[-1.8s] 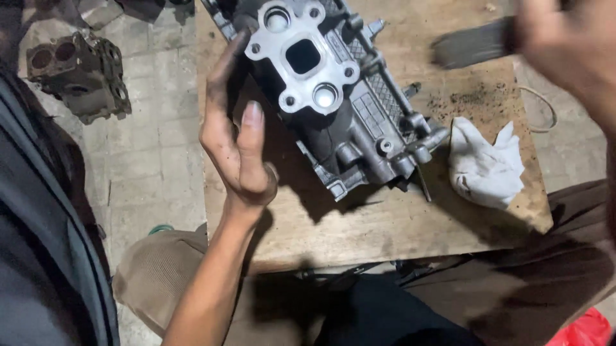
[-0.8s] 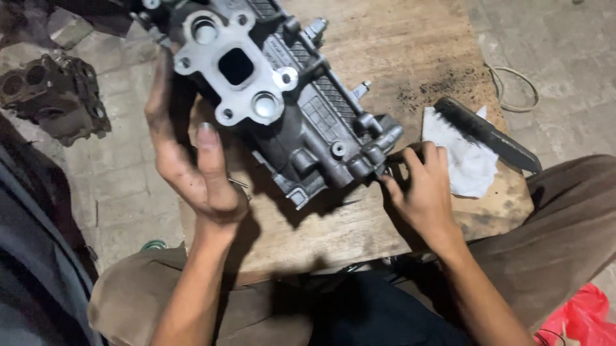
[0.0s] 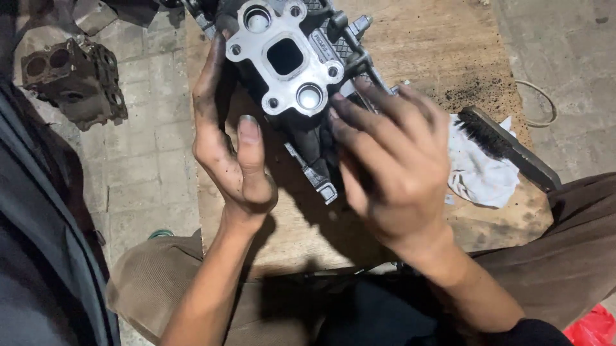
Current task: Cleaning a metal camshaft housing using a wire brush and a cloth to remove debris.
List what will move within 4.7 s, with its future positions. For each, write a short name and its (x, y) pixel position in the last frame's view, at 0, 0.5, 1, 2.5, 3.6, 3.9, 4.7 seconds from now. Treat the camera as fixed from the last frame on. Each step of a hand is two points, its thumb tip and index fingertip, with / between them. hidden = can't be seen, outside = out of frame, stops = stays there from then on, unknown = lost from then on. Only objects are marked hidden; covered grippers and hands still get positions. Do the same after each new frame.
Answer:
small dark sandpaper piece: (332, 120) (338, 123) (337, 111) (356, 149) (359, 162) (342, 139) (332, 130)
right hand: (334, 138)/(336, 117) (301, 214)/(329, 123) (303, 195)/(330, 108) (360, 188)/(356, 147) (469, 179)/(410, 164) (330, 214)/(343, 138) (331, 186)/(325, 143)

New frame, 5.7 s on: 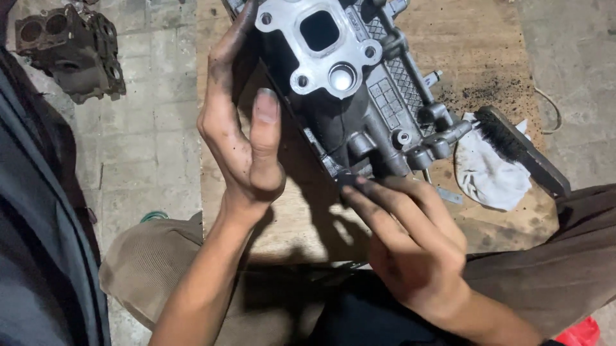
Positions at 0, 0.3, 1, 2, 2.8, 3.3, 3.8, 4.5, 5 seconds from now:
small dark sandpaper piece: (346, 183) (345, 184) (376, 213) (432, 196) (380, 164) (386, 175) (381, 159) (380, 155) (367, 155)
left hand: (272, 102)/(252, 18) (276, 102)/(254, 22) (304, 100)/(266, 18) (353, 146)/(320, 105) (382, 178)/(372, 173) (386, 192)/(381, 190) (418, 206)/(382, 172) (420, 215)/(403, 178) (412, 212)/(376, 165)
right hand: (366, 227)/(348, 191) (363, 205)/(349, 183) (385, 227)/(396, 213) (424, 207)/(434, 194) (417, 242)/(409, 235) (425, 224)/(420, 221) (482, 180)/(507, 105) (466, 189)/(500, 106) (478, 177)/(524, 117)

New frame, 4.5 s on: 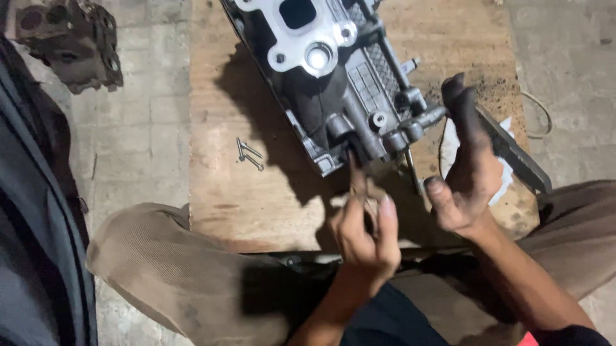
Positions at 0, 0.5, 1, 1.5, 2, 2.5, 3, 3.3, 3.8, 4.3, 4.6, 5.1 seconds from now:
metal camshaft housing: (327, 71) (327, 71) (327, 71) (327, 71) (327, 71) (327, 71) (331, 62) (337, 60) stops
black wire brush: (513, 154) (513, 154) (513, 154) (510, 136) (492, 117) stops
white cloth: (450, 154) (450, 154) (450, 154) (450, 154) (511, 124) (453, 88) (451, 96) (458, 102) (452, 109) (461, 113) (445, 125) (442, 124)
small dark sandpaper piece: (352, 146) (340, 146) (348, 146) (343, 136) (346, 154) (347, 146) (354, 162) (357, 163) (357, 157) (357, 137) (362, 138) (357, 117)
left hand: (388, 206)/(375, 169) (383, 203)/(348, 156) (387, 207)/(355, 157) (376, 187)/(354, 160) (371, 191)/(351, 158) (376, 195)/(350, 160) (381, 207)/(358, 162) (383, 209)/(364, 159) (360, 180)/(353, 165) (358, 165)/(348, 154) (375, 176)/(361, 143) (460, 177)/(351, 119)
right hand: (431, 180)/(464, 98) (446, 171)/(489, 112) (445, 161)/(489, 101) (485, 151)/(496, 148) (529, 125)/(541, 117) (443, 132)/(445, 110) (443, 133)/(445, 111) (440, 138)/(448, 110) (440, 133)/(445, 122) (461, 128)/(468, 112) (441, 143)/(448, 122) (438, 140)/(446, 117)

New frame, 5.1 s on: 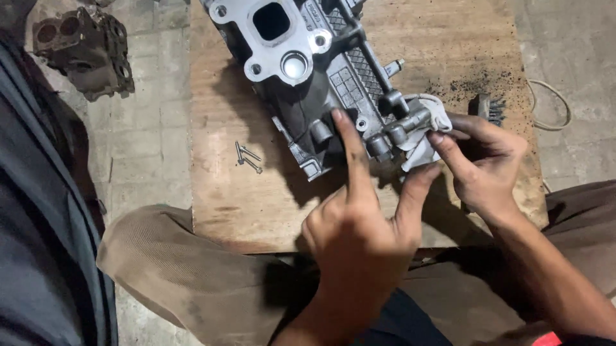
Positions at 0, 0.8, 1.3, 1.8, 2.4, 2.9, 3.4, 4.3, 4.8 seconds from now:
metal camshaft housing: (308, 74) (308, 74) (308, 74) (308, 74) (308, 74) (308, 74) (305, 67) (323, 34) (321, 27)
white cloth: (425, 127) (426, 132) (428, 131) (427, 131) (449, 124) (437, 131) (439, 126) (436, 119) (434, 114)
small dark sandpaper piece: (334, 125) (339, 117) (338, 151) (329, 123) (266, 150) (288, 140) hidden hidden hidden
left hand: (435, 182)/(332, 126) (438, 177)/(337, 111) (445, 204)/(336, 141) (404, 166)/(328, 126) (278, 170)/(260, 148) (311, 167)/(287, 137) (333, 153)/(277, 103) (327, 180)/(278, 104) (327, 155)/(272, 101)
right hand: (434, 140)/(441, 116) (434, 144)/(437, 124) (433, 145)/(437, 124) (435, 150)/(438, 129) (469, 136)/(475, 124) (456, 145)/(462, 128) (454, 140)/(460, 121) (427, 127)/(415, 111) (413, 113)/(420, 102)

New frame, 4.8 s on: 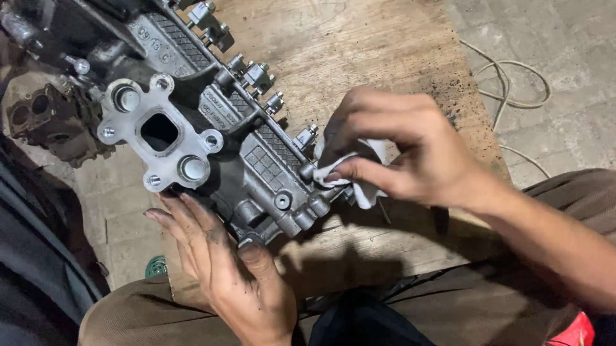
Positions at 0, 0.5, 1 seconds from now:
left hand: (249, 241)/(190, 196) (237, 247)/(190, 201) (242, 255)/(204, 209)
right hand: (333, 174)/(338, 162) (333, 172)/(353, 156) (342, 159)/(349, 149)

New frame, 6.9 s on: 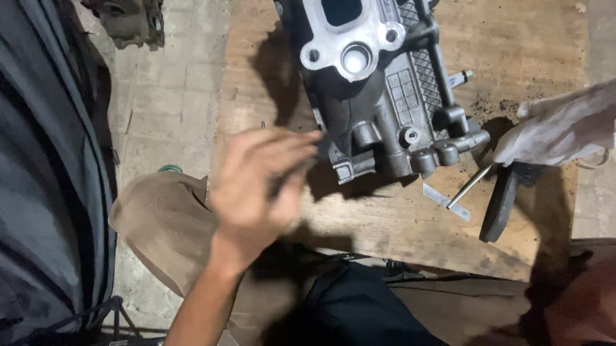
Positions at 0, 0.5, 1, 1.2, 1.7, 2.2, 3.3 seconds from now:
white cloth: hidden hidden (568, 132) (533, 137) (538, 138) outside outside
small dark sandpaper piece: (322, 146) (338, 162) (320, 180) hidden hidden hidden hidden
thin metal rod: (470, 185) (470, 185) (470, 185) (470, 185) (470, 185) hidden (489, 173)
left hand: (301, 168)/(311, 151) (313, 175)/(318, 164) (317, 180)/(313, 174) (301, 151)/(297, 135) (417, 320)/(409, 300) (508, 306)/(458, 311) (510, 192)/(497, 189)

